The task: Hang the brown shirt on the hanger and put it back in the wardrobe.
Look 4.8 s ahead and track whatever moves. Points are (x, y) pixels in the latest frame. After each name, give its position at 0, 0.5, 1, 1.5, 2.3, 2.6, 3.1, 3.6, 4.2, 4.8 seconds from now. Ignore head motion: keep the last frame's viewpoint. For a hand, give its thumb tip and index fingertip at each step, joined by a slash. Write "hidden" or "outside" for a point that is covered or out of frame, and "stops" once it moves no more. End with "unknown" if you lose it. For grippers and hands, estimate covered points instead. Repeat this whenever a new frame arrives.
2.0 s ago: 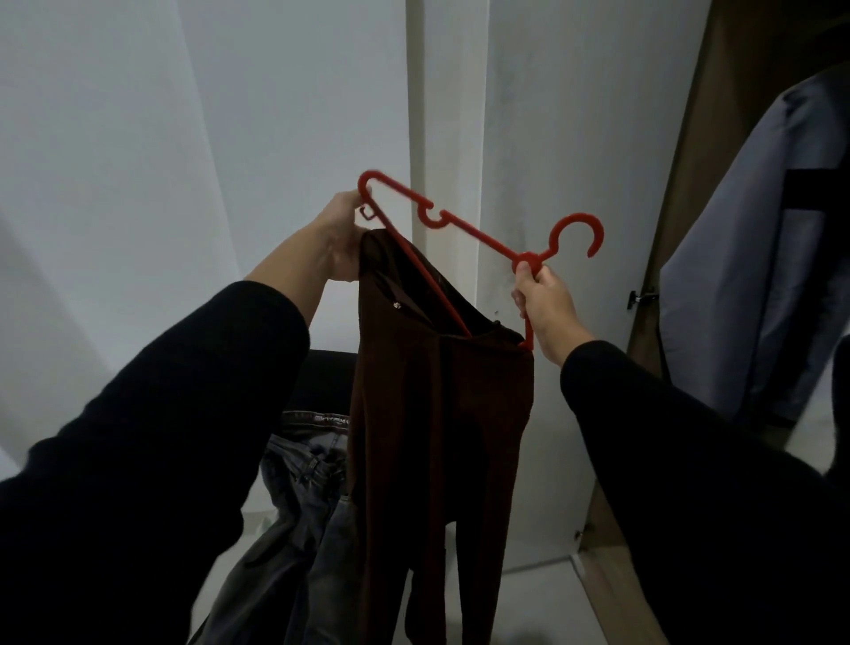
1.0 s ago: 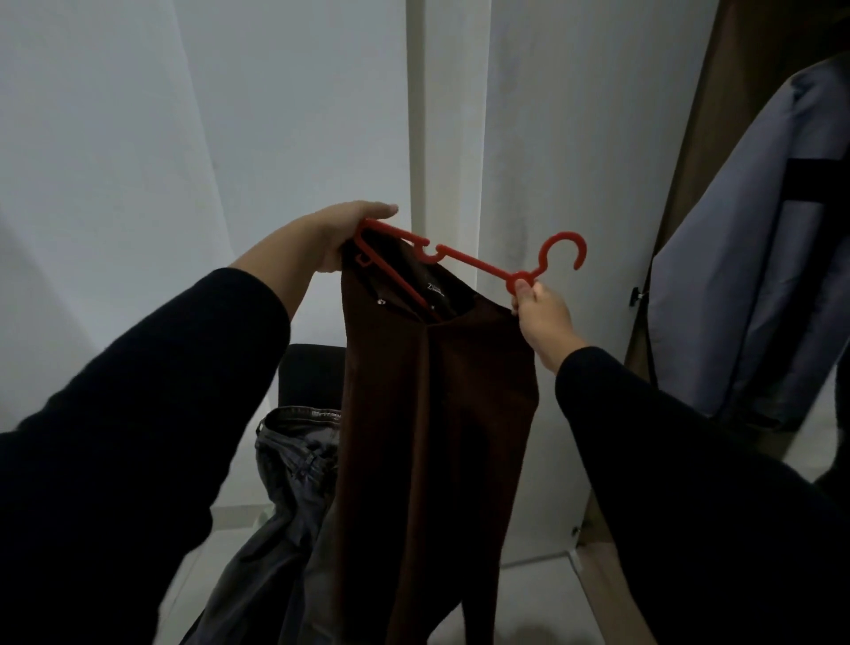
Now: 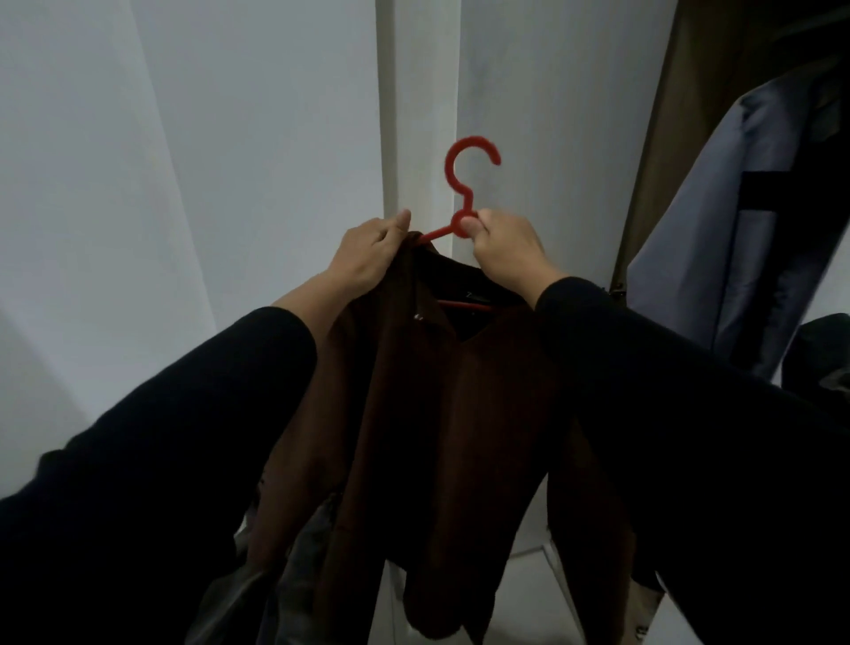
red plastic hanger: (458, 230) (501, 239) (479, 192) (445, 158) (497, 167) (562, 163) (623, 153) (638, 126) (700, 79) (812, 34)
brown long-sleeved shirt: (445, 432) (477, 448) (480, 402) (476, 336) (517, 335) (562, 329) (618, 302) (612, 258) (629, 217) (708, 175)
left hand: (414, 215)/(397, 258) (389, 251)/(398, 257) (428, 224)/(435, 228) (457, 219)/(445, 220) (506, 198)/(517, 213) (552, 213)/(551, 222) (574, 194)/(569, 213) (622, 154)/(611, 164) (652, 133)/(653, 143) (741, 87)/(741, 99)
right hand: (461, 215)/(459, 233) (507, 222)/(502, 239) (536, 256)/(550, 251) (574, 206)/(579, 211) (635, 216)/(640, 223) (679, 207)/(686, 211) (699, 192)/(702, 199) (687, 131)/(702, 153) (722, 80)/(735, 84) (829, 28)/(842, 35)

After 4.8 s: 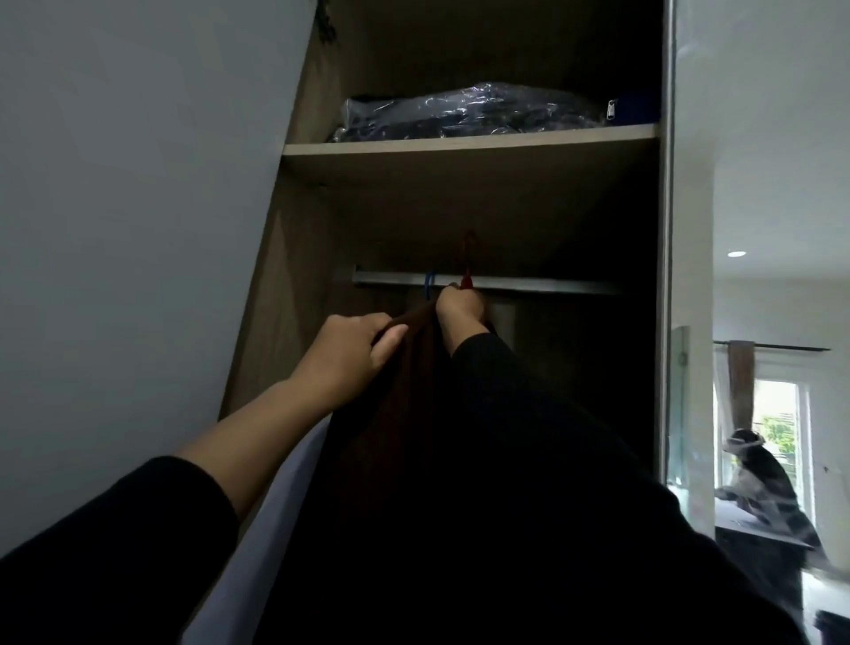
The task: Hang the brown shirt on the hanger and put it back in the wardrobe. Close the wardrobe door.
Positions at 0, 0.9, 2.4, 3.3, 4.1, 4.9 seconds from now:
red plastic hanger: (467, 282) (482, 319) hidden (837, 267) hidden hidden
brown long-sleeved shirt: (385, 459) (424, 467) outside outside hidden hidden
white wardrobe door: (120, 293) (120, 293) outside outside (416, 624) outside
left hand: (402, 321)/(395, 337) (431, 352)/(423, 359) unknown
right hand: (445, 283)/(447, 294) (469, 322)/(466, 333) unknown

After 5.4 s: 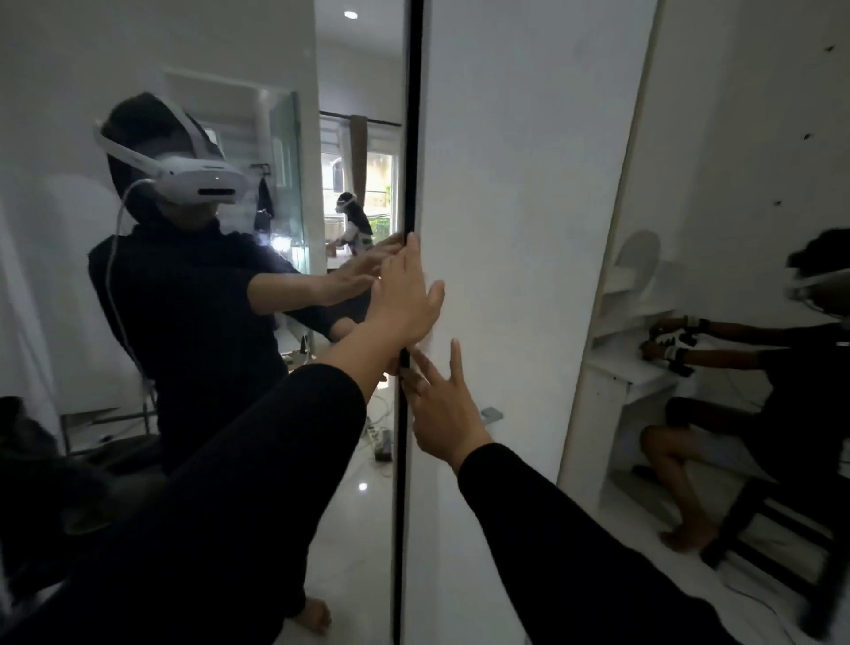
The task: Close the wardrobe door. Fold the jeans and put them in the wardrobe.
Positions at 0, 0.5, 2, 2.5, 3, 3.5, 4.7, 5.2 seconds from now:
white wardrobe door: (505, 293) (524, 327) (795, 346) (794, 322) outside outside hidden hidden
left hand: (440, 277)/(410, 231) (463, 283)/(451, 242) outside outside outside outside unknown
right hand: (406, 408)/(398, 365) (440, 427)/(440, 406) outside outside outside outside unknown

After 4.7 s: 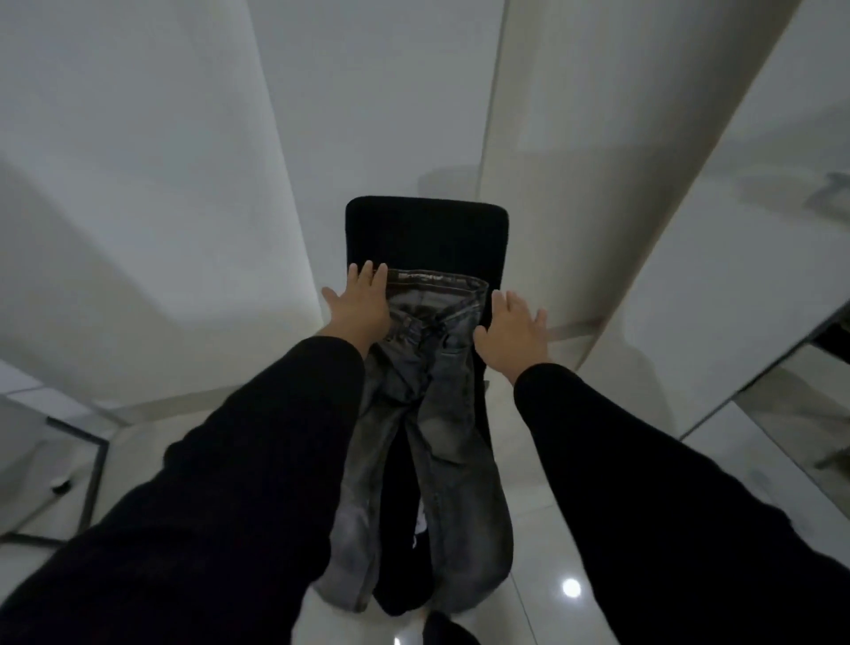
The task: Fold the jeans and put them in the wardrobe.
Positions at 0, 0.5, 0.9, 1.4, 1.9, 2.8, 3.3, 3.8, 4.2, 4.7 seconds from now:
dark gray jeans: (418, 392) (417, 376) (417, 376) (412, 361) (409, 391) (699, 513) (762, 577) (731, 580) (736, 608) (749, 631)
left hand: (379, 307)/(379, 261) (371, 306)/(373, 280) (359, 305)/(352, 304) (327, 262)/(326, 255) (271, 192)/(291, 179) (414, 28)/(429, 43) outside outside outside outside
right hand: (481, 324)/(498, 287) (457, 311)/(468, 289) (463, 314)/(474, 288) (492, 279)/(499, 268) (633, 257)/(634, 240) outside outside outside outside outside

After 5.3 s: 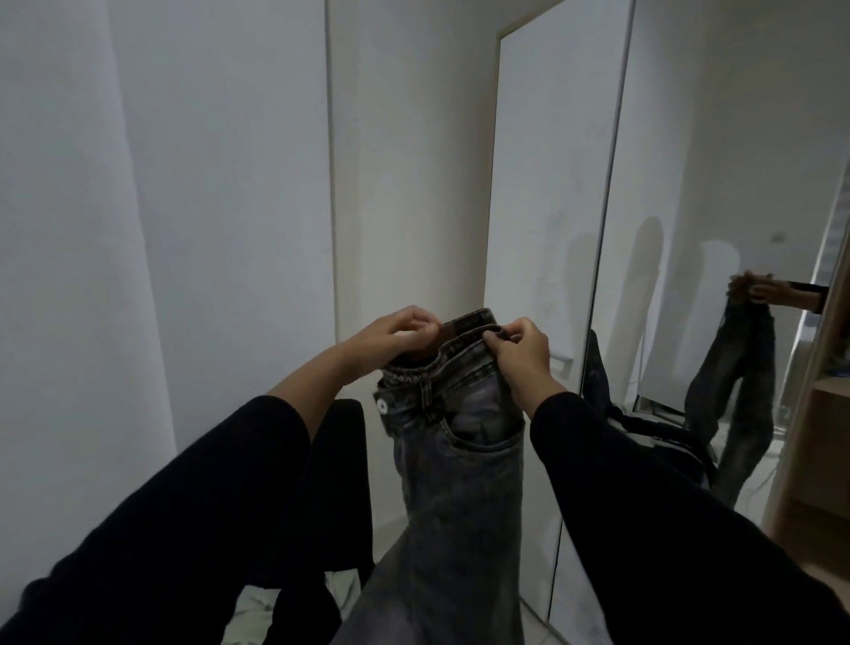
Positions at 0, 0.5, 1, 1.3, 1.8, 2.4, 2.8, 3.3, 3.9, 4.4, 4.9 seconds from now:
dark gray jeans: (458, 499) (493, 475) (463, 449) (462, 431) (460, 457) (432, 476) (437, 454) (432, 473) (467, 489) (431, 472) (421, 471)
left hand: (443, 329)/(443, 329) (448, 341)/(449, 320) (465, 259)/(463, 256) (463, 235)/(459, 233) (428, 306)/(379, 281) (358, 340)/(412, 390) (411, 322)/(423, 331) (364, 271)/(401, 300) (410, 367)/(416, 376) (430, 302)/(425, 309) (400, 338)/(389, 349)
right hand: (485, 333)/(496, 335) (530, 296)/(540, 300) (532, 344)/(565, 342) (487, 399)/(519, 375) (488, 355)/(490, 353) (505, 315)/(506, 322) (505, 310)/(534, 322) (469, 346)/(458, 369) (477, 296)/(462, 328) (502, 348)/(486, 365) (471, 365)/(464, 382)

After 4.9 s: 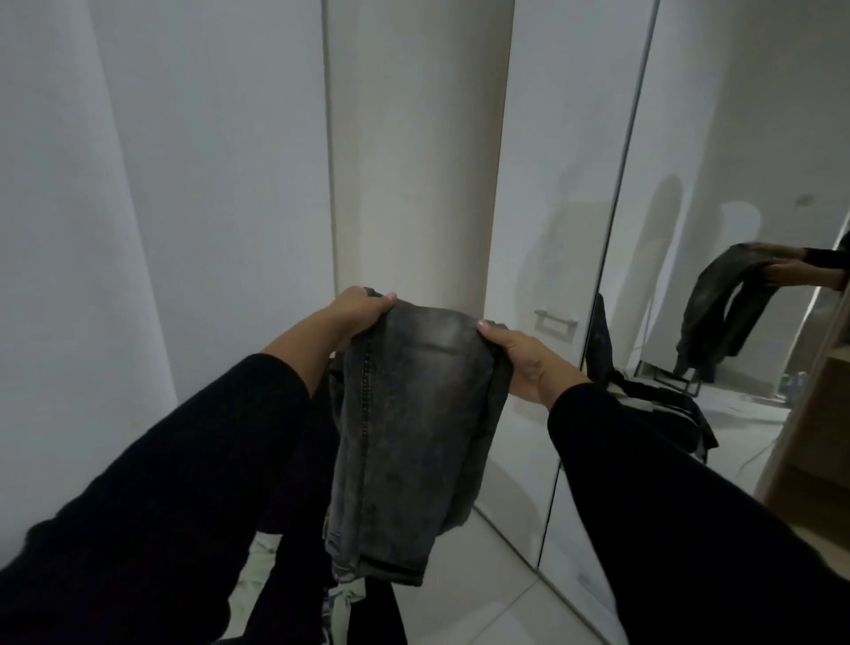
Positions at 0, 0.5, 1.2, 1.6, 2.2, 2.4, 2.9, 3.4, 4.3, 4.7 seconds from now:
dark gray jeans: (414, 432) (408, 453) (420, 450) (352, 483) (293, 593) (306, 563) (310, 536) (306, 601) (303, 633) (305, 640)
left hand: (396, 295)/(385, 307) (413, 296)/(386, 312) (361, 341)/(343, 305) (302, 364)/(300, 343) (248, 451)/(247, 441) (266, 476)/(264, 468) (285, 462)/(282, 456) (280, 570)/(258, 582) outside outside
right hand: (469, 325)/(462, 343) (475, 340)/(489, 357) (461, 340)/(485, 307) (426, 366)/(430, 356) (348, 445)/(353, 442) (349, 465)/(352, 460) (345, 455)/(348, 449) (349, 563)/(344, 556) outside/(313, 631) (322, 611)/(307, 590)

